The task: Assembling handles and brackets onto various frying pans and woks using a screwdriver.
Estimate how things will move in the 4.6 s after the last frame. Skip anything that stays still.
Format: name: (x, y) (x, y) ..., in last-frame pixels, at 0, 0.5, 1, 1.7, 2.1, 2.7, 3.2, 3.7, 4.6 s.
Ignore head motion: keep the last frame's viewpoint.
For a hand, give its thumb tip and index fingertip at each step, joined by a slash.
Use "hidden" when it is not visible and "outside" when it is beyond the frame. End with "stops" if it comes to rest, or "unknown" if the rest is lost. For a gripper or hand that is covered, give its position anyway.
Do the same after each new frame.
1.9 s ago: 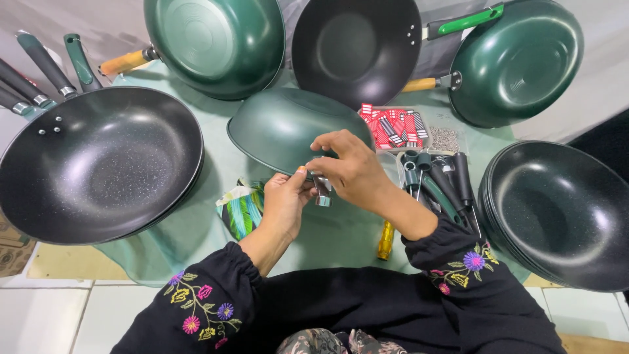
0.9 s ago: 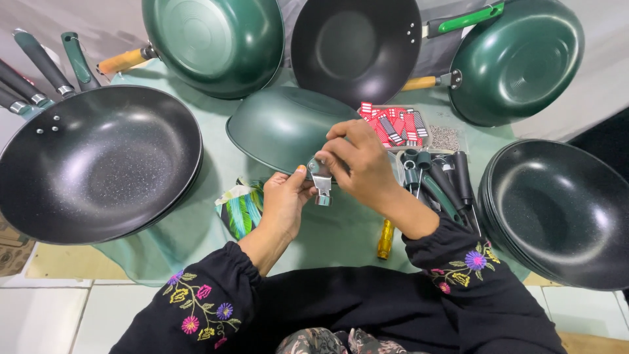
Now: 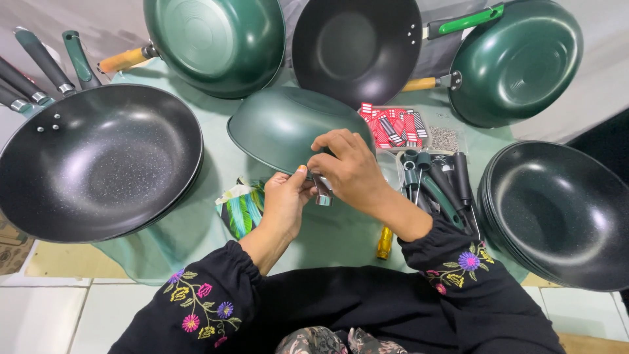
right hand: (306, 161)/(311, 163) (305, 162)/(312, 162) (324, 147)/(326, 146) (306, 162)/(312, 164) (303, 163)/(312, 161) (304, 163)/(314, 163) (323, 147)/(325, 146) (308, 162)/(313, 162) (307, 163)/(317, 164)

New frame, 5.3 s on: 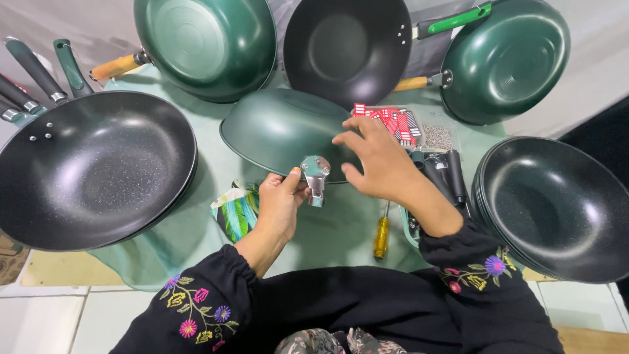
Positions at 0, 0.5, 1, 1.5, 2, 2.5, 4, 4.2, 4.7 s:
green wok with black interior and metal bracket: (290, 134) (292, 129) (292, 121) (300, 117) (316, 161) (302, 172) (294, 186) stops
yellow-handled screwdriver: (382, 230) (382, 230) (382, 230) (382, 230) (382, 230) (382, 230) (378, 239) (377, 248) (352, 224)
left hand: (297, 167)/(299, 168) (298, 159)/(299, 160) (302, 149)/(302, 148) (348, 120)/(340, 128) (385, 146)/(377, 151) (357, 249)/(345, 233) (342, 195)/(340, 180) (338, 201)/(336, 187) (367, 206)/(356, 210)
right hand: (345, 169)/(337, 143) (355, 177)/(343, 118) (355, 171)/(351, 114) (358, 175)/(364, 114) (365, 204)/(361, 193) (358, 208)/(356, 203) (386, 229)/(375, 222) (385, 256)/(372, 241) (363, 225)/(361, 209)

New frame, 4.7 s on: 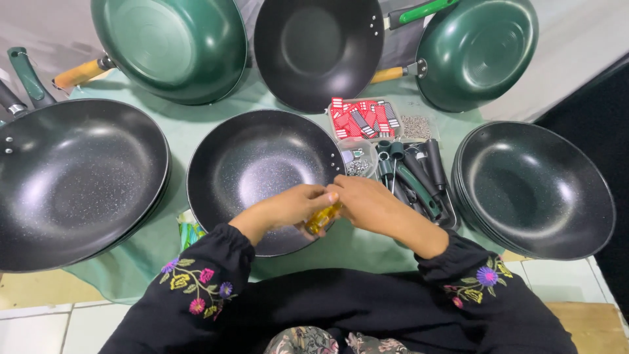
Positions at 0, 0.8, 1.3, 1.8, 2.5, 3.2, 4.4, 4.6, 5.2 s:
yellow-handled screwdriver: (325, 214) (295, 164) (295, 163) (295, 163) (294, 158) stops
left hand: (341, 194)/(333, 199) (279, 181)/(282, 167) (277, 179)/(281, 165) (276, 179)/(280, 165) (274, 172)/(270, 158) (277, 168)/(270, 156) (278, 163)/(269, 162) (279, 164)/(270, 163) (277, 170)/(271, 160)
right hand: (342, 214)/(339, 198) (341, 144)/(340, 141) (336, 144)/(337, 149) stops

